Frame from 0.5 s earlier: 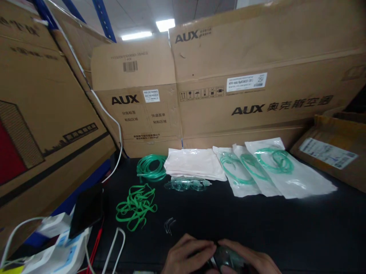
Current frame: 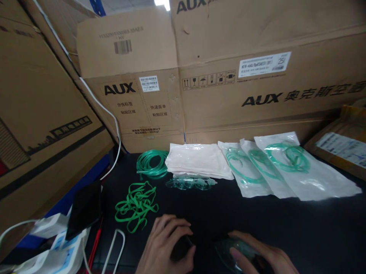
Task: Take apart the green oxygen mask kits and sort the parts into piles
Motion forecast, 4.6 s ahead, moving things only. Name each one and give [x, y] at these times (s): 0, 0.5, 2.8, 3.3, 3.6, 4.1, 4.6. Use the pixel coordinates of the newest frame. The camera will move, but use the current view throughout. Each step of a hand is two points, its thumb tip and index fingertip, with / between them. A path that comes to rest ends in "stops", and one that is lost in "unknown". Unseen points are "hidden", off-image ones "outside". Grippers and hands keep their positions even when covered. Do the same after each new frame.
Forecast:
clear green oxygen mask: [236, 253] [235, 236] hidden hidden hidden hidden hidden
white and clear plastic pouch: [303, 169] [303, 169] [347, 175] [290, 231] [258, 213] [248, 203] [243, 190]
coil of green tubing: [287, 158] [287, 158] [305, 155] [249, 202] [230, 189] [226, 185] [222, 178]
clear green oxygen mask: [296, 157] [296, 157] [315, 151] [261, 197] [241, 183] [240, 175] [237, 167]
green elastic strap: hidden hidden [308, 161] [264, 210] [249, 195] [253, 190] [251, 182]
left hand: [183, 243]/[191, 236] [169, 236]/[182, 214] unknown

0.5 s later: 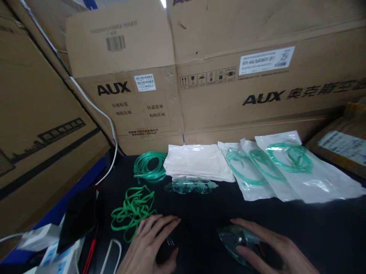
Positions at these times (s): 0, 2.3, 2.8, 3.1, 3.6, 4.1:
white and clear plastic pouch: [306, 170] [358, 177] [298, 239] [263, 220] [252, 208] [246, 195]
coil of green tubing: [289, 158] [310, 154] [251, 205] [231, 192] [227, 188] [223, 180]
clear green oxygen mask: [298, 157] [321, 150] [264, 199] [242, 186] [242, 177] [239, 169]
green elastic strap: hidden [312, 161] [269, 214] [253, 200] [257, 193] [255, 185]
right hand: [237, 245]/[228, 223] outside/[365, 152] [337, 202]/[307, 202] [341, 251]/[316, 250] [294, 236]/[282, 256] [302, 244]/[276, 233]

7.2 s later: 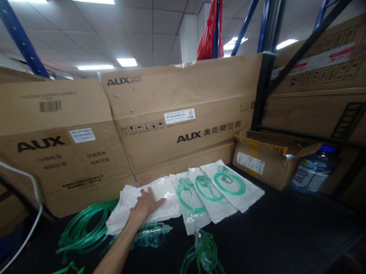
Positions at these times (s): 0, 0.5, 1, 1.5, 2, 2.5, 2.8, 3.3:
coil of green tubing: [200, 264] [200, 264] outside outside outside outside outside outside
clear green oxygen mask: [204, 245] [204, 245] [204, 245] [202, 262] [203, 265] outside outside [206, 271]
green elastic strap: [206, 260] [206, 260] [206, 260] outside outside outside outside outside
left hand: [158, 198]/[152, 192] [167, 214]/[168, 206] outside/[178, 271] outside outside outside outside outside

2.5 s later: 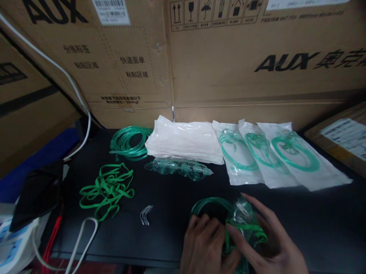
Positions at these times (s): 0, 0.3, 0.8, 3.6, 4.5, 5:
coil of green tubing: [217, 227] [217, 227] [221, 227] [131, 141] stops
clear green oxygen mask: [245, 219] [246, 224] [248, 217] [267, 240] [220, 225] [219, 220]
green elastic strap: [245, 234] [248, 238] [245, 232] outside [226, 266] [212, 213]
small metal nose clip: hidden hidden [251, 206] hidden [216, 208] [219, 224]
left hand: [238, 237]/[227, 240] [243, 240]/[227, 246] [245, 245]/[233, 247] [150, 167]/[148, 157] [228, 247]/[223, 222] [217, 231]/[218, 231]
right hand: [232, 225]/[241, 197] [233, 231]/[239, 199] [245, 227]/[237, 193] [269, 258]/[254, 207] [241, 241]/[223, 208] [230, 240]/[226, 214]

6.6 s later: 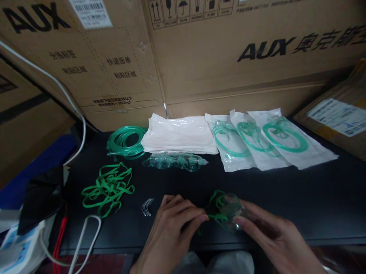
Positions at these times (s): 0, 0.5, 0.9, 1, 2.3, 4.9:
clear green oxygen mask: [232, 211] [234, 212] [247, 210] [255, 207] [241, 226] hidden
green elastic strap: [216, 212] [217, 211] [212, 205] [211, 198] [200, 218] [198, 203]
left hand: [202, 215]/[206, 220] [227, 231]/[228, 215] [202, 207]/[206, 210] [193, 202]/[198, 199] [222, 216]/[222, 221] [181, 203]/[190, 196]
right hand: [233, 216]/[224, 202] [232, 217]/[221, 201] [242, 215]/[233, 202] [252, 215]/[242, 203] [238, 229]/[227, 215] unknown

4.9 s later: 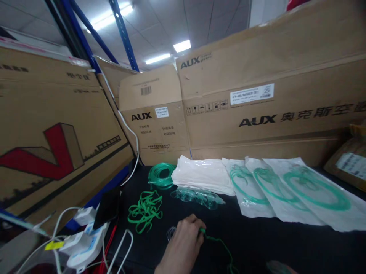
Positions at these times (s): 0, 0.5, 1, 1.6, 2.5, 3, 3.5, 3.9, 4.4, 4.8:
clear green oxygen mask: hidden hidden outside [232, 264] [222, 251] [229, 243] [229, 241] [228, 243] [230, 247] [227, 258]
green elastic strap: [216, 241] [148, 203] hidden hidden hidden hidden hidden hidden hidden hidden
small metal nose clip: hidden hidden [227, 267] [226, 269] [215, 250] [222, 242] [222, 241] [221, 242] [223, 243] [218, 251]
left hand: [200, 236]/[208, 231] [142, 201]/[147, 197] [209, 241]/[215, 259] [222, 260]/[230, 269] [213, 253]/[217, 241] [215, 247]/[219, 244] [221, 248]/[224, 250] [219, 248]/[223, 250] [221, 250]/[224, 253] [218, 256]/[224, 242]

